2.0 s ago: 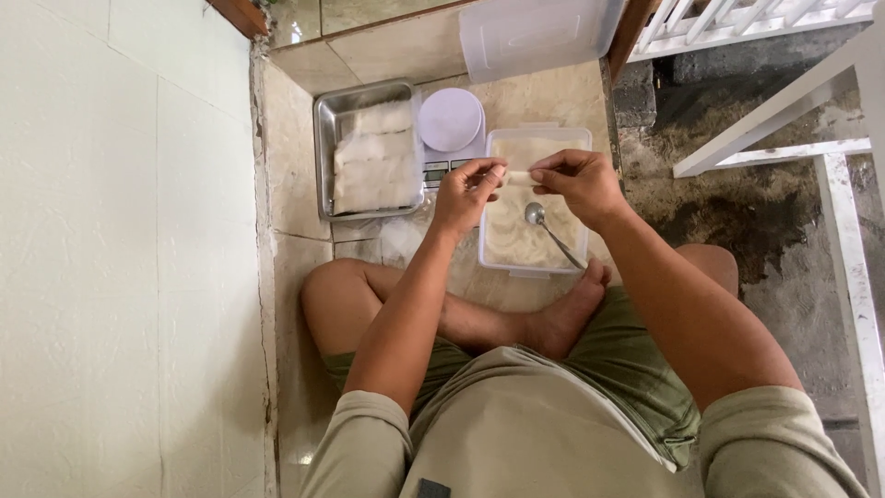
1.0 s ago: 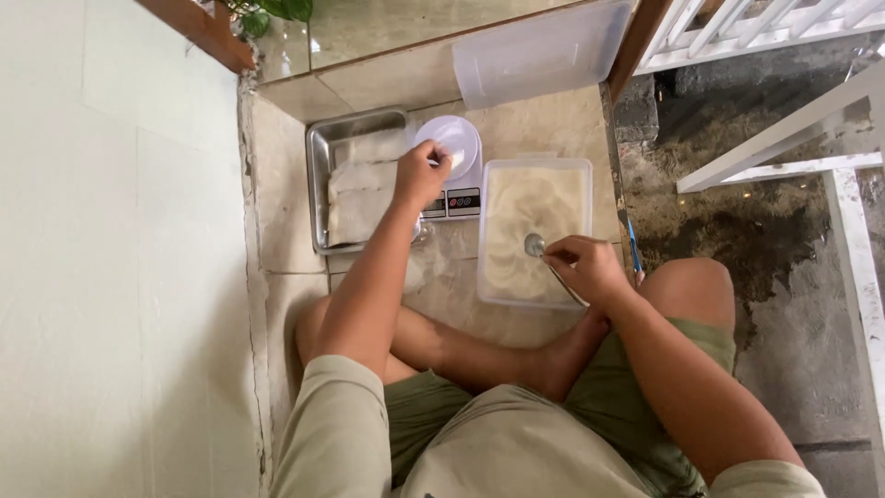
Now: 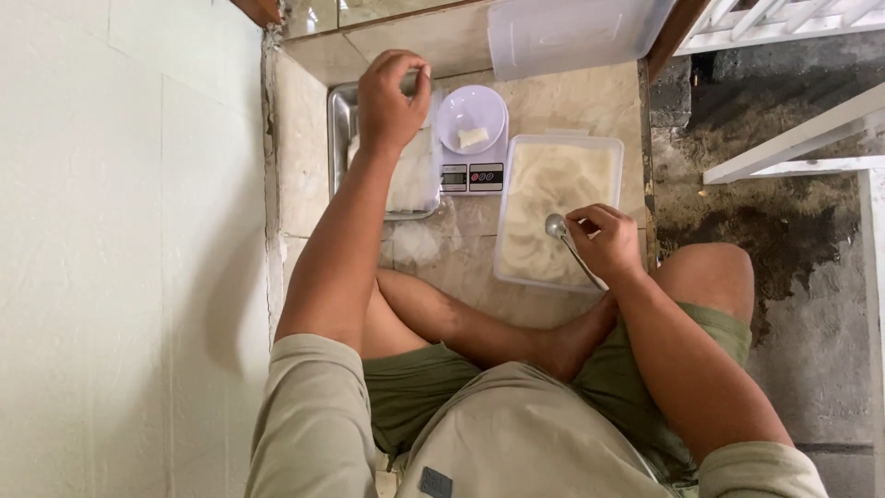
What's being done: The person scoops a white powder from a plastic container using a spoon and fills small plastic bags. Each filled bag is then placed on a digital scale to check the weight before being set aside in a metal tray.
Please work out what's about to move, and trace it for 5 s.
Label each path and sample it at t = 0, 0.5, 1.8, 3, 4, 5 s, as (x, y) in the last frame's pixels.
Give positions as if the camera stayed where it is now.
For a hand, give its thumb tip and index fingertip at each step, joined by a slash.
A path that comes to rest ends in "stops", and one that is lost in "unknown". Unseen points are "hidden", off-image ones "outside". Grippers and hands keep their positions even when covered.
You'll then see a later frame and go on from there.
small clear plastic bag: (470, 130) (470, 130) (440, 98) hidden hidden hidden
small clear plastic bag: hidden hidden hidden hidden (465, 230) (518, 242)
left hand: (424, 69)/(427, 68) (434, 86)/(439, 86) (428, 96)/(424, 93) (460, 194)/(452, 195) (465, 234)/(462, 228) (516, 232)/(501, 225)
right hand: (568, 221)/(570, 218) (564, 225)/(568, 223) (555, 223)/(554, 219) (547, 227)/(545, 227) (516, 286)/(522, 279) (521, 241)/(528, 234)

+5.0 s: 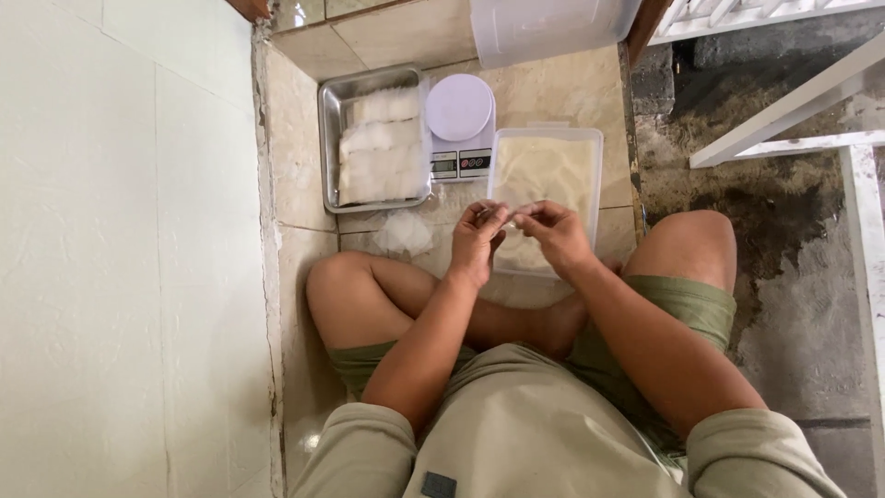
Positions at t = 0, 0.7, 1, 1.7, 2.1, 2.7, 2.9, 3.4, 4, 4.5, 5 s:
metal spoon: (553, 232) (553, 232) (553, 232) (553, 232) hidden hidden hidden hidden hidden (555, 237) (566, 205)
small clear plastic bag: (509, 220) (529, 221) (531, 221) (530, 219) (527, 219) (520, 233) stops
left hand: (507, 211)/(492, 204) (535, 227)/(530, 214) (527, 222)/(525, 216) (524, 218)/(522, 213) (526, 219)/(524, 210) (532, 241)/(532, 206) (528, 244)/(531, 204) (524, 246)/(531, 215) (524, 238)/(529, 208) (536, 231)/(522, 210) (535, 233)/(520, 211)
right hand: (512, 218)/(518, 212) (542, 222)/(541, 215) (538, 220)/(541, 212) (537, 219)/(544, 215) (521, 232)/(526, 226) (526, 236)/(528, 233) (524, 234)/(528, 234) (519, 240)/(526, 240) (523, 237)/(528, 233) (561, 249)/(572, 243) (578, 210)/(573, 206)

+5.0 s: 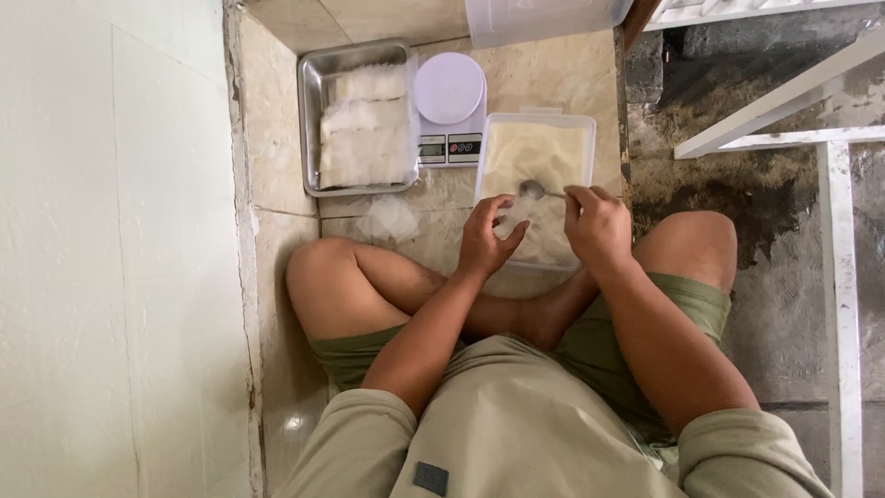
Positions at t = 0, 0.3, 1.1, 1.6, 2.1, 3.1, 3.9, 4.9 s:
metal spoon: (557, 194) (569, 172) (548, 180) (588, 182) (581, 181) (592, 182) (586, 183) (579, 187)
small clear plastic bag: (509, 221) (506, 223) (507, 219) (516, 219) (508, 209) (521, 214) stops
left hand: (526, 222)/(512, 199) (525, 222)/(511, 199) (524, 222)/(508, 199) (528, 223)/(515, 201) (514, 200)/(515, 198) (522, 205)/(524, 200) (529, 224)/(524, 204) (529, 227)/(525, 209)
right hand: (570, 199)/(565, 195) (592, 176)/(592, 171) (569, 179)/(558, 179) (640, 167)/(618, 173) (628, 170)/(606, 176) (643, 169)/(620, 175) (639, 164)/(613, 170) (627, 161)/(600, 170)

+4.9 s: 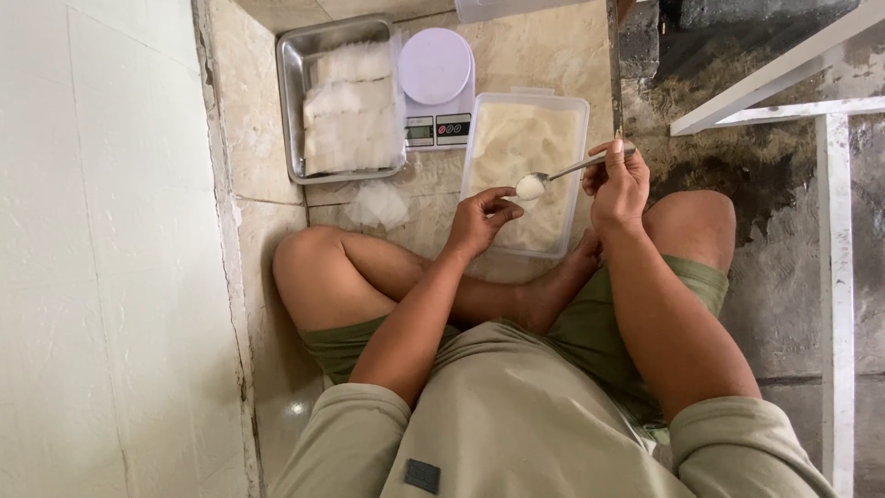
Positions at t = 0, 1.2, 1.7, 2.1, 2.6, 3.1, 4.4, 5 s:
metal spoon: (568, 170) (570, 159) (531, 175) (523, 161) stops
small clear plastic bag: (517, 202) (498, 187) (508, 172) (522, 174) (514, 173) (508, 165) (515, 179) (516, 172)
left hand: (520, 213)/(515, 194) (497, 179)/(499, 174) (500, 166)/(502, 156) (506, 163)/(509, 155) (526, 181)/(520, 171) (510, 168)/(506, 162) (521, 181)/(516, 177) (525, 181)/(520, 175)
right hand: (619, 141)/(592, 151) (622, 147)/(601, 151) (537, 190)/(540, 181) (515, 191)/(526, 167) (531, 175)/(535, 168) (528, 186)/(535, 159) (521, 185)/(526, 179) (528, 177)/(534, 173)

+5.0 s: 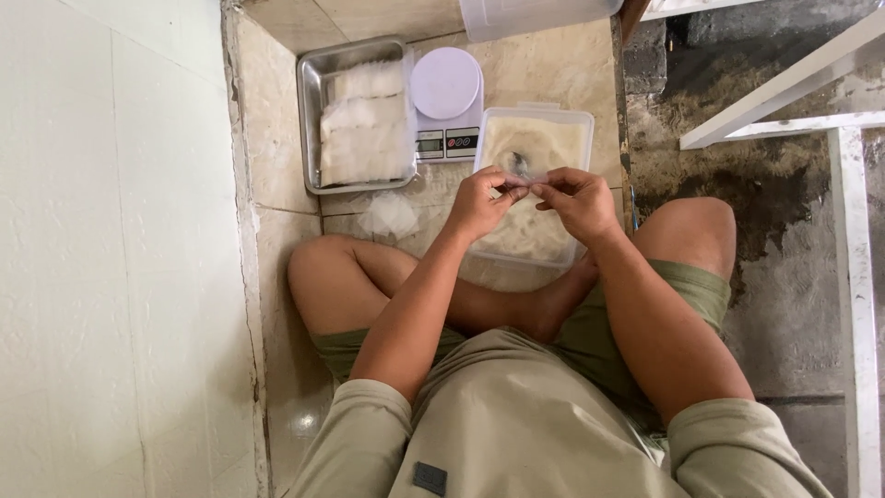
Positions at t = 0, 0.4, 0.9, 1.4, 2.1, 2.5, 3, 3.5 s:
small clear plastic bag: (523, 181) (524, 179) (486, 138) (456, 93) (448, 86) stops
left hand: (531, 190)/(526, 184) (527, 188)/(524, 181) (475, 130)/(476, 125) (443, 86)/(448, 83) (402, 48)/(402, 36) (417, 54)/(419, 42) (435, 52)/(430, 35) (434, 80)/(433, 79)

